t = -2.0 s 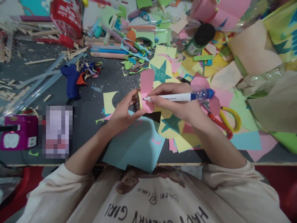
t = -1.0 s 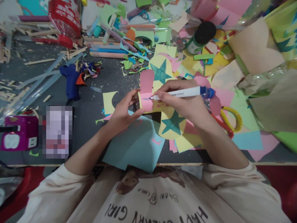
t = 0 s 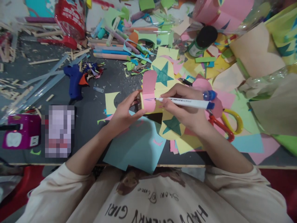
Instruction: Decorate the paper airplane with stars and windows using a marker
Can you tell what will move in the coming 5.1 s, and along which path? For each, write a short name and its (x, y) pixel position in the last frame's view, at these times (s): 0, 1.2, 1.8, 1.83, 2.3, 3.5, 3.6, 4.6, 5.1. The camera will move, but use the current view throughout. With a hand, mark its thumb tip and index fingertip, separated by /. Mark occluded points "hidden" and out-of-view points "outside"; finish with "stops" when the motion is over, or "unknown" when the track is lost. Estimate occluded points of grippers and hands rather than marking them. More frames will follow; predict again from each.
white marker with blue end: (186, 102) (172, 115) (183, 103) (184, 102) (176, 103) (179, 101) (178, 101) (180, 99) (181, 99)
right hand: (160, 100)/(165, 106) (152, 111)/(151, 117) (156, 102)/(156, 107) (157, 100)/(157, 105) (154, 99)/(154, 102) (155, 94)/(158, 104) (154, 96)/(155, 103) (158, 95)/(160, 103) (157, 94)/(157, 99)

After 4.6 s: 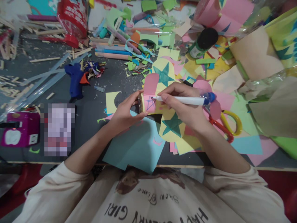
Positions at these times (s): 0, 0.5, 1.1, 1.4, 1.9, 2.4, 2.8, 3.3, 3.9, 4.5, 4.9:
white marker with blue end: (181, 100) (181, 100) (183, 100) (180, 103) (175, 103) (184, 97) (175, 91) (174, 92) (188, 87) (181, 93) (178, 93)
right hand: (159, 95)/(161, 103) (158, 94)/(158, 99) (162, 102)/(164, 109) (161, 104)/(165, 111) (151, 101)/(152, 106) (152, 92)/(157, 101) (145, 92)/(158, 100) (148, 96)/(163, 102) (156, 89)/(166, 99) (145, 95)/(162, 100) (145, 96)/(160, 101)

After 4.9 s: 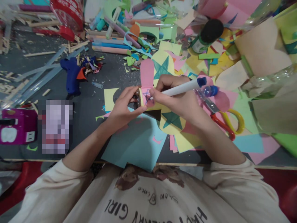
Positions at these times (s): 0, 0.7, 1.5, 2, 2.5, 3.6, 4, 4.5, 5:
left hand: (145, 105)/(143, 88) (145, 106)/(142, 88) (145, 105)/(142, 88) (145, 105)/(142, 88) (145, 106)/(142, 88) (148, 112)/(147, 93) stops
right hand: (145, 92)/(160, 97) (145, 92)/(164, 97) (149, 90)/(162, 97) (148, 91)/(163, 96) (145, 95)/(165, 98) (146, 89)/(166, 96) (148, 86)/(165, 94) (147, 86)/(164, 93) (149, 89)/(166, 95)

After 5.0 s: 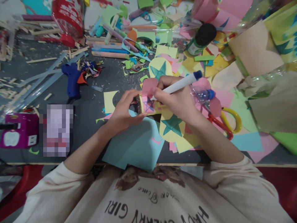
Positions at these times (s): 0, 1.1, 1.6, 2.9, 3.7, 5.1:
white marker with blue end: (178, 85) (174, 93) (174, 91) (179, 89) (174, 107) (173, 104)
right hand: (147, 91)/(164, 97) (147, 98)/(161, 102) (146, 96)/(160, 101) (145, 91)/(162, 97) (147, 105)/(157, 109) (146, 105)/(157, 110)

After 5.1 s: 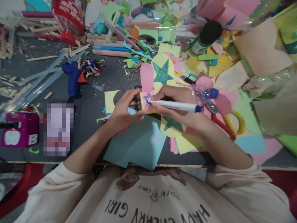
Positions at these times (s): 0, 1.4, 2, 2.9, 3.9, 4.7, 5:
white marker with blue end: (176, 105) (183, 94) (183, 96) (183, 96) (178, 102) stops
right hand: (148, 107)/(159, 111) (154, 96)/(166, 103) (154, 96)/(166, 103) (154, 97)/(166, 103) (150, 103)/(157, 108) (150, 103)/(159, 108) (149, 104)/(160, 109)

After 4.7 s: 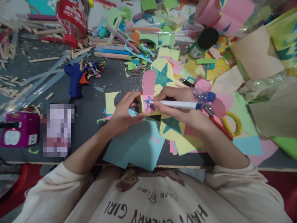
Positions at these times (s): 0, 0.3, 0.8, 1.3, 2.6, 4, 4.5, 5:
white marker with blue end: (177, 104) (177, 104) (177, 104) (177, 103) (177, 103) (180, 100) (179, 101) (181, 98)
right hand: (150, 105)/(158, 109) (149, 106)/(159, 110) (151, 105)/(161, 110) (152, 104)/(161, 109) (151, 104)/(158, 109) (153, 101)/(165, 107) (152, 103)/(163, 108) (154, 98)/(166, 105)

